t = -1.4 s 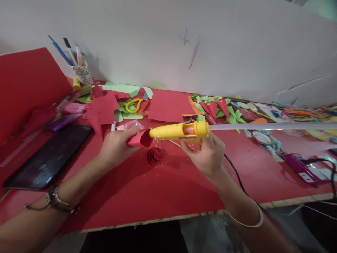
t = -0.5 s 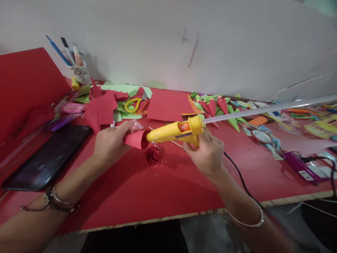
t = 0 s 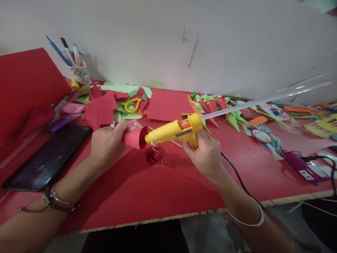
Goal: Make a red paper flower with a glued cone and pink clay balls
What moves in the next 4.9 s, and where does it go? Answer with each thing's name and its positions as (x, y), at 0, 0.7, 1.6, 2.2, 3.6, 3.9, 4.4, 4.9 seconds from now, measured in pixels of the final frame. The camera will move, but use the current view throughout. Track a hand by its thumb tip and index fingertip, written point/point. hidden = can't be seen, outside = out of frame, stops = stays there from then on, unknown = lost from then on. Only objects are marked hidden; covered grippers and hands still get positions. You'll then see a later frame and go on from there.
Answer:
yellow hot glue gun: (180, 129) (176, 130) (187, 120) stops
red paper cone: (134, 138) (133, 137) (129, 132) (130, 128) (139, 138) (141, 140) (143, 141) (148, 144)
layered red paper flower: (154, 155) (154, 155) (154, 155) (154, 155) (167, 148) (165, 148) (166, 149) (172, 134)
left hand: (122, 135)/(124, 132) (123, 135)/(122, 130) (129, 134)/(126, 133) (135, 131)/(132, 130) (140, 139)/(137, 141) (142, 142)/(137, 143) (141, 143)/(139, 144) (149, 148)/(147, 148)
right hand: (186, 139)/(188, 134) (182, 139)/(183, 132) (189, 133)/(192, 126) (198, 145)/(205, 139) (159, 154)/(158, 149) (159, 153)/(158, 146) (161, 150)/(159, 143) (168, 137)/(169, 128)

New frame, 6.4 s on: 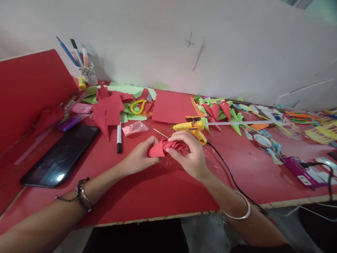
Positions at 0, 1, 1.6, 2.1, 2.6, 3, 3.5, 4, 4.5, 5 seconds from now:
red paper cone: (156, 150) (154, 151) (153, 151) (153, 154) (153, 165) (152, 163) (152, 152) (152, 153) (154, 150) (152, 148)
layered red paper flower: (173, 147) (172, 149) (171, 151) (161, 150) (161, 165) (160, 163) (162, 151) (162, 151) (165, 143) (163, 142)
left hand: (159, 157)/(157, 152) (160, 157)/(158, 151) (162, 160)/(160, 155) (164, 165)/(167, 155) (163, 177)/(162, 170) (163, 174)/(160, 169) (163, 158)/(161, 154) (165, 161)/(162, 156) (165, 158)/(168, 146) (163, 154)/(161, 149)
right hand: (168, 147)/(169, 143) (167, 154)/(166, 145) (166, 156)/(165, 149) (165, 167)/(166, 139) (173, 163)/(163, 160) (171, 161)/(162, 155) (168, 153)/(166, 141) (168, 154)/(164, 144) (168, 154)/(167, 152) (169, 150)/(165, 151)

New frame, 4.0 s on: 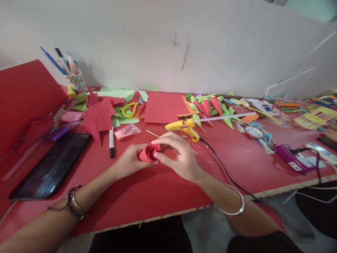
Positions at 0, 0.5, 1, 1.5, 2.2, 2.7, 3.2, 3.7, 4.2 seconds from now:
red paper cone: (144, 155) (146, 152) (144, 150) (145, 147) (144, 147) (143, 152) (145, 156) (145, 158) (145, 161)
layered red paper flower: (152, 152) (155, 144) (153, 143) (153, 141) (154, 148) (154, 150) (153, 156) (154, 157) (150, 160)
left hand: (157, 162)/(155, 157) (157, 159)/(160, 147) (155, 155)/(153, 151) (153, 154)/(152, 137) (149, 151)/(151, 140) (153, 155)/(151, 150) (153, 159)/(149, 158) (155, 163)/(153, 160) (156, 170)/(148, 167)
right hand: (157, 155)/(152, 145) (158, 154)/(157, 153) (159, 151)/(155, 152) (160, 150)/(155, 152) (159, 155)/(161, 137) (158, 156)/(152, 150) (157, 162)/(152, 161) (156, 160)/(154, 156) (150, 177)/(144, 148)

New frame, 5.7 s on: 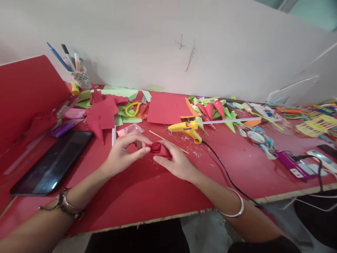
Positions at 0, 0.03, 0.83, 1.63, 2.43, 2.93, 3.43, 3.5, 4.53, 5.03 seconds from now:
red paper cone: (163, 152) (163, 153) (159, 150) (164, 153) (163, 154) (161, 150) (155, 142) (154, 141) (153, 153) (155, 150)
layered red paper flower: (156, 148) (156, 148) (155, 147) (157, 149) (157, 150) (155, 146) (148, 137) (147, 136) (147, 146) (149, 146)
left hand: (149, 148)/(151, 145) (149, 149)/(150, 146) (148, 150)/(151, 145) (141, 155)/(150, 157) (148, 149)/(148, 150) (146, 143)/(145, 146) (139, 134)/(139, 138) (138, 132)/(137, 136) (137, 139)/(137, 142) (142, 148)/(146, 141)
right hand: (153, 159)/(151, 146) (153, 159)/(152, 146) (156, 155)/(151, 148) (159, 162)/(153, 146) (157, 161)/(152, 148) (158, 157)/(153, 143) (164, 146)/(161, 133) (171, 141)/(164, 134) (153, 163)/(152, 162) (155, 156)/(155, 153)

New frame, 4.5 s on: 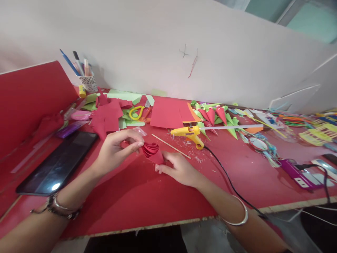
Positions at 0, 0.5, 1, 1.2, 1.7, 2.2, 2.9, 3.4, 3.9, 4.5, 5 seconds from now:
red paper cone: (156, 157) (158, 154) (157, 153) (156, 150) (154, 149) (151, 145) (149, 144) (148, 143) (144, 147) (140, 165) (145, 166)
layered red paper flower: (151, 149) (153, 150) (152, 149) (150, 146) (147, 143) (144, 139) (138, 137) (137, 136) (135, 138) (133, 161) (142, 161)
left hand: (141, 142)/(141, 145) (146, 151)/(151, 144) (146, 146)/(148, 145) (144, 143)/(147, 142) (141, 137)/(143, 139) (137, 135)/(141, 134) (135, 132)/(134, 135) (135, 132)/(133, 137) (148, 158)/(157, 138) (143, 188)/(158, 168) (159, 181)/(162, 169)
right hand: (156, 166)/(154, 166) (158, 160)/(158, 157) (161, 158)/(155, 151) (161, 157)/(157, 151) (162, 156)/(165, 161) (160, 157)/(161, 166) (161, 156)/(167, 159) (162, 155)/(167, 159) (158, 157)/(153, 164) (151, 171)/(153, 184) (147, 179)/(148, 178)

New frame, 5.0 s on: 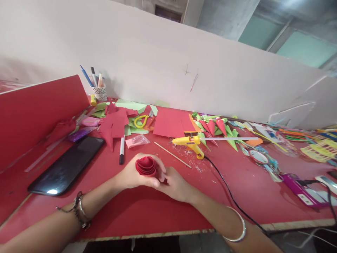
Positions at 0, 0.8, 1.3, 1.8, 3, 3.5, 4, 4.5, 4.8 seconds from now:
red paper cone: (148, 171) (149, 181) (149, 159) (162, 175) (165, 184) (166, 166) (168, 161) (167, 157) (167, 157)
layered red paper flower: (146, 166) (147, 176) (152, 161) (162, 173) (173, 171) (171, 154) (173, 149) (172, 146) (172, 144)
left hand: (161, 185)/(165, 174) (165, 181)/(156, 178) (157, 163)/(152, 166) (162, 177)/(165, 177) (162, 205)/(155, 204) (170, 178)/(167, 183) (169, 175)/(165, 185) (167, 174)/(164, 185) (167, 172)/(163, 184)
right hand: (150, 185)/(150, 184) (156, 178)/(151, 173) (155, 183)/(157, 150) (152, 187)/(150, 168) (175, 197)/(159, 180) (166, 164)/(164, 163) (163, 165)/(158, 161) (161, 166)/(157, 163) (161, 166)/(154, 163)

